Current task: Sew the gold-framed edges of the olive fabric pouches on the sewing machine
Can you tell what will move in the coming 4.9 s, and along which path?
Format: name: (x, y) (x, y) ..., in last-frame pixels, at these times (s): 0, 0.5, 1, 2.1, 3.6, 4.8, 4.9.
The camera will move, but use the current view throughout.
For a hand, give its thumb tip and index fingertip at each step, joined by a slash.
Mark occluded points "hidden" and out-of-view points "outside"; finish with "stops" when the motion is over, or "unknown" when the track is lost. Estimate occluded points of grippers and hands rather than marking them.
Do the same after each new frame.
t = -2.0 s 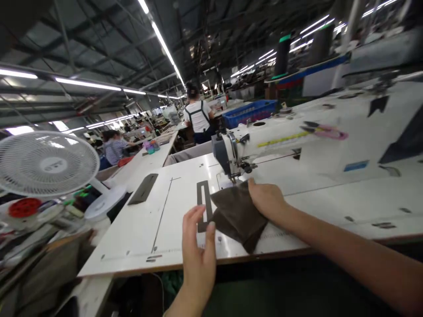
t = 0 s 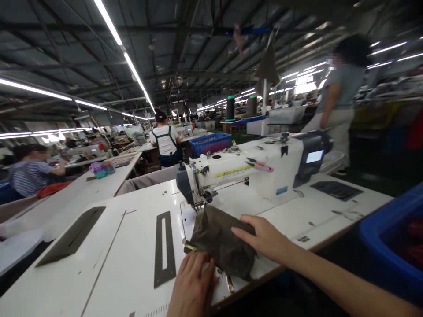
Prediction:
olive fabric pouch with gold zipper: (221, 242) (236, 245) (242, 254) (240, 243) (244, 251) stops
left hand: (213, 273)/(217, 262) (221, 279)/(223, 257) (243, 302)/(221, 256) (233, 289)/(212, 236) (234, 286)/(213, 231) (237, 290)/(214, 227) (238, 291)/(214, 228)
right hand: (231, 230)/(244, 236) (241, 226)/(252, 232) (239, 227)/(248, 233) unknown

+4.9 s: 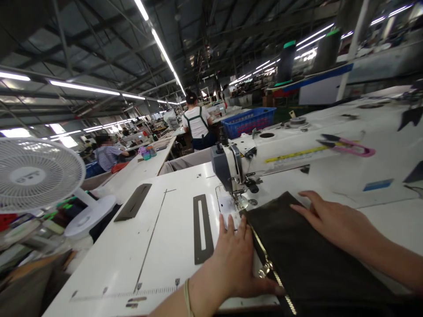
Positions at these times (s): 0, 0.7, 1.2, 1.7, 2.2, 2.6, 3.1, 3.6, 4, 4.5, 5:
olive fabric pouch with gold zipper: (301, 255) (296, 248) (299, 248) (298, 249) (293, 247) (296, 246) (294, 244) (296, 261) (286, 240) (291, 248) (290, 237)
olive slotted zipper frame strip: (202, 227) (202, 227) (202, 227) (202, 227) (217, 248) (217, 248) (216, 248) (222, 261) (219, 252) (245, 264) (258, 249)
left hand: (293, 302)/(256, 220) (277, 284)/(259, 246) (279, 288)/(277, 278) (255, 313)/(245, 261) outside/(219, 261) outside/(220, 262) outside/(220, 263) (217, 316)/(219, 267) (214, 261)/(216, 239) (223, 231)/(232, 221) (246, 233)/(250, 227)
right hand: (294, 209)/(296, 201) (261, 236)/(249, 217) (262, 233)/(250, 215) (260, 234)/(250, 216) (273, 241)/(251, 248) (276, 262)/(270, 277) (270, 263)/(270, 274) (284, 262)/(266, 251) (256, 232)/(244, 215) (259, 238)/(246, 219) (263, 236)/(246, 216)

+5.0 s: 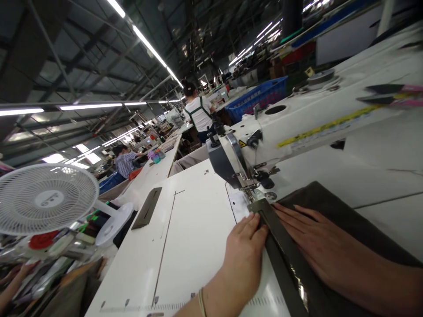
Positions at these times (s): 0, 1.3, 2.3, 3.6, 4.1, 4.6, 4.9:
olive fabric pouch with gold zipper: (327, 242) (327, 232) (305, 217) (308, 213) (304, 215) (312, 224) (314, 221)
olive slotted zipper frame strip: (284, 255) (272, 247) (273, 235) (275, 233) (271, 230) (274, 231) (271, 224)
left hand: (265, 238)/(270, 228) (253, 231)/(267, 216) (260, 216)/(262, 213) (257, 213)/(260, 210) (253, 210)/(257, 212) (261, 229)/(265, 222) (259, 229)/(266, 225)
right hand: (288, 240)/(263, 217) (269, 239)/(261, 211) (281, 223)/(254, 204) (280, 220)/(252, 202) (283, 225)/(257, 210) (302, 273)/(276, 267) (297, 277)/(271, 268)

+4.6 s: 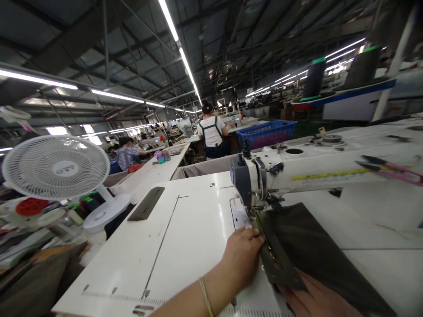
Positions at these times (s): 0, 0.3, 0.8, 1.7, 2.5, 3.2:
olive fabric pouch with gold zipper: (309, 251) (312, 248) (310, 246) (300, 223) (293, 215) (289, 213)
olive slotted zipper frame strip: (273, 251) (272, 244) (273, 243) (265, 226) (260, 220) (260, 222)
left hand: (260, 247)/(266, 241) (259, 247)/(266, 245) (261, 252)/(265, 245) (254, 229)/(259, 227) (257, 232)/(258, 232) (255, 239)/(257, 228)
right hand: (295, 293)/(271, 283) (292, 291)/(268, 281) (303, 290)/(276, 287) (283, 245)/(269, 253) (268, 228)/(266, 228) (265, 221)/(263, 224)

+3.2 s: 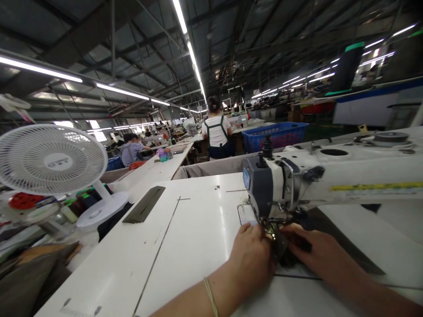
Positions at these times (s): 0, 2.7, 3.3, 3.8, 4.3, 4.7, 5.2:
olive fabric pouch with gold zipper: (317, 231) (313, 248) (324, 240) (325, 236) (327, 234) (328, 236) (327, 230)
olive slotted zipper frame strip: (278, 238) (284, 242) (286, 242) (283, 239) (283, 240) (284, 241) (282, 234)
left hand: (271, 258)/(273, 245) (278, 254)/(282, 252) (278, 249)/(284, 249) (266, 251)/(279, 244) (278, 257)/(282, 256) (284, 261)/(285, 259) (278, 249)/(282, 249)
right hand: (285, 239)/(281, 241) (290, 230)/(285, 235) (287, 224)/(292, 233) (297, 256)/(286, 252) (303, 261)/(281, 256) (302, 266)/(282, 260) (298, 254)/(278, 252)

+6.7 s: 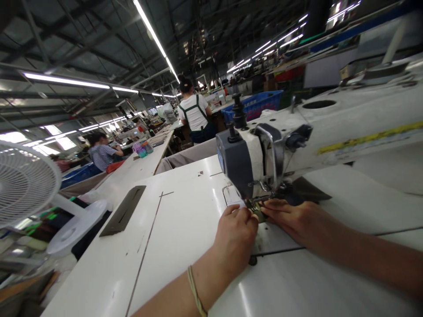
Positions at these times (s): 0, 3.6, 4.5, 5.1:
olive fabric pouch with gold zipper: (301, 192) (338, 253) (321, 248) (328, 246)
olive slotted zipper frame strip: (259, 211) (299, 209) (314, 204) (318, 195)
right hand: (272, 214)/(260, 216) (309, 199)/(311, 202) (288, 231)/(280, 230) (277, 222)/(266, 217)

